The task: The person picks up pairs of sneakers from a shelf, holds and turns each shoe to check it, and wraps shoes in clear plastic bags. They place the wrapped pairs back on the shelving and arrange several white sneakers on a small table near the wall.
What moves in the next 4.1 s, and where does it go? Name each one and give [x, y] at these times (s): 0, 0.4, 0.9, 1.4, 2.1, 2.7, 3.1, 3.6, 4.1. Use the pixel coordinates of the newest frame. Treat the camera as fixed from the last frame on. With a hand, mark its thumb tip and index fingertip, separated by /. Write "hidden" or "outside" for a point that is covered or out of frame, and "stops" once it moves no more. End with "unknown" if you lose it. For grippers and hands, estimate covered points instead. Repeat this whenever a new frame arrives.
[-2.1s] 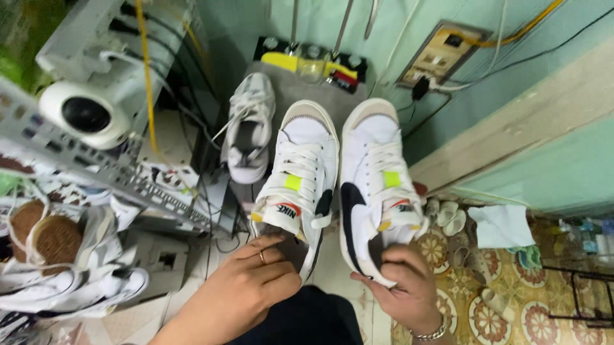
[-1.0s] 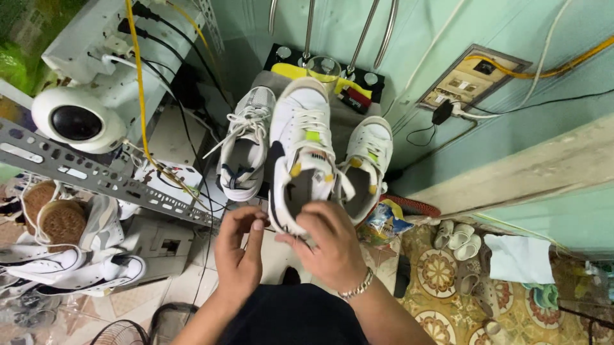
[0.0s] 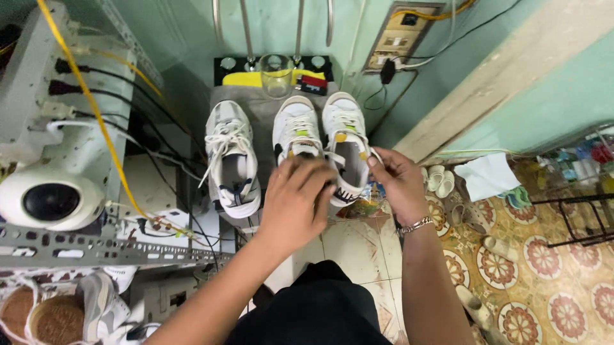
white Nike sneaker with black swoosh: [345, 149] [343, 149] [342, 137] [347, 124] [347, 129] [345, 126] [342, 134] [340, 136] [346, 143]
white Nike sneaker with black swoosh: [296, 136] [294, 115] [294, 115] [294, 115] [294, 115] [294, 115] [294, 115] [303, 125] [290, 143]
left hand: [329, 190]/[332, 175] [329, 151]/[321, 141] [328, 139]/[318, 143] [349, 139]/[342, 131] [347, 137]/[351, 119] [335, 140]/[350, 130] [335, 153]/[345, 123] [310, 156]/[313, 137] [307, 194]/[291, 179]
right hand: [372, 159]/[371, 151] [385, 158]/[383, 156] [373, 146]/[371, 147] [372, 136]/[369, 123] [367, 141]/[374, 121] [353, 154]/[358, 143] [353, 156]/[361, 122] [359, 148]/[361, 123] [374, 150]/[375, 132]

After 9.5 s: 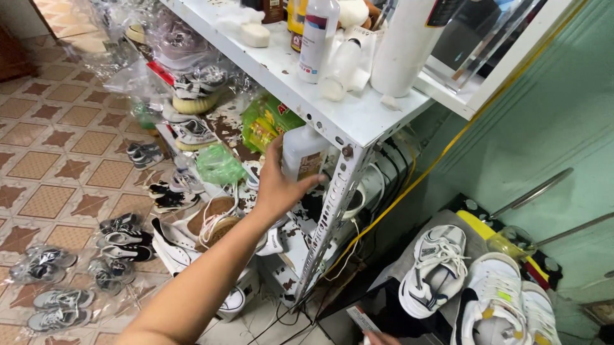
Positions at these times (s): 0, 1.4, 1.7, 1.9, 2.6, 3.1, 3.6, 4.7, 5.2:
white Nike sneaker with black swoosh: [491, 305] [491, 305] [491, 305] [491, 305] [491, 305] [491, 305] [495, 315] outside outside
white plastic bottle with blue label: [305, 155] [246, 219] [247, 214] [260, 215] [272, 141] hidden hidden hidden hidden
small white cotton wad: hidden [338, 259] [336, 257] [338, 259] outside outside outside outside outside
left hand: [321, 174]/[286, 136] [299, 249]/[303, 247] [296, 248]/[302, 238] [294, 243]/[302, 232] [287, 166]/[264, 133] [336, 306]/[329, 299] outside outside outside
right hand: [367, 341]/[366, 329] [330, 267]/[333, 250] [328, 267]/[331, 251] [331, 269]/[334, 254] outside outside outside outside outside

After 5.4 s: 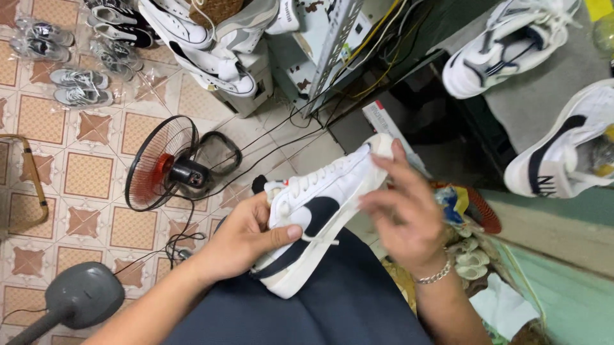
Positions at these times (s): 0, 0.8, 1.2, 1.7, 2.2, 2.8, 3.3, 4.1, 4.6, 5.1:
white Nike sneaker with black swoosh: [315, 216] [296, 210] [327, 205] [341, 202] [331, 208] [328, 212] [331, 201] [366, 210] [351, 214] [347, 217]
small white cotton wad: [361, 204] [307, 230] [347, 219] hidden hidden hidden hidden hidden hidden hidden
left hand: [300, 230]/[309, 203] [274, 212]/[289, 203] [311, 209]/[322, 200] [338, 196]/[346, 195] [329, 197]/[337, 211] [325, 206]/[333, 219] [337, 226]/[335, 217] [400, 146]/[403, 168] [367, 181]/[360, 182] [364, 180]/[359, 176]
right hand: [359, 199]/[365, 195] [307, 225]/[315, 228] [339, 224]/[349, 225] [347, 244]/[351, 240] [344, 248]/[347, 243] [346, 249]/[347, 247] [362, 234]/[364, 228] [413, 187]/[419, 181] [385, 238]/[386, 234] [379, 253]/[384, 252]

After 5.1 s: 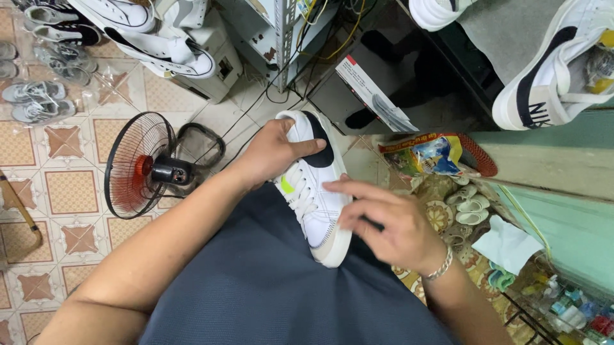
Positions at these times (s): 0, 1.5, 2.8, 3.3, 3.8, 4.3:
white Nike sneaker with black swoosh: [556, 69] [556, 69] [556, 69] [556, 69] [556, 69] [548, 55]
white Nike sneaker with black swoosh: [315, 187] [317, 204] [342, 174] [389, 148] outside [527, 50]
small white cotton wad: hidden hidden hidden [484, 163] [472, 175] [497, 181]
left hand: [321, 144]/[318, 142] [317, 182]/[308, 176] [331, 177]/[323, 165] [368, 155]/[368, 146] [521, 63]/[512, 44] [545, 145]/[511, 112]
right hand: [341, 217]/[347, 215] [361, 227]/[364, 226] [379, 184]/[388, 182] [478, 169]/[476, 163] [478, 180]/[473, 173] [502, 185]/[495, 179]

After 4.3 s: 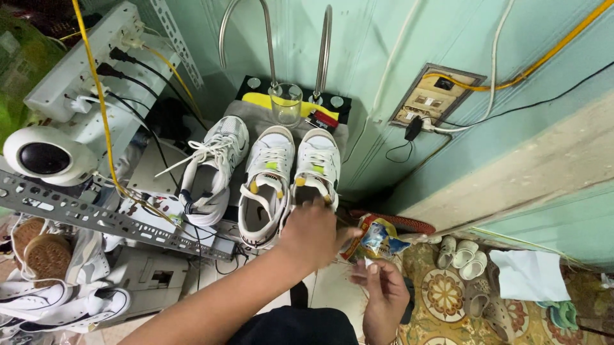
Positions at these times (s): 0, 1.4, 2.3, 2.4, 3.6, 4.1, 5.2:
white Nike sneaker with black swoosh: [316, 172] outside outside outside outside outside outside
small white cotton wad: [369, 263] outside hidden hidden outside outside hidden
left hand: [354, 231]/[321, 219] outside outside outside outside outside outside
right hand: [373, 265]/[369, 261] outside outside outside outside outside outside

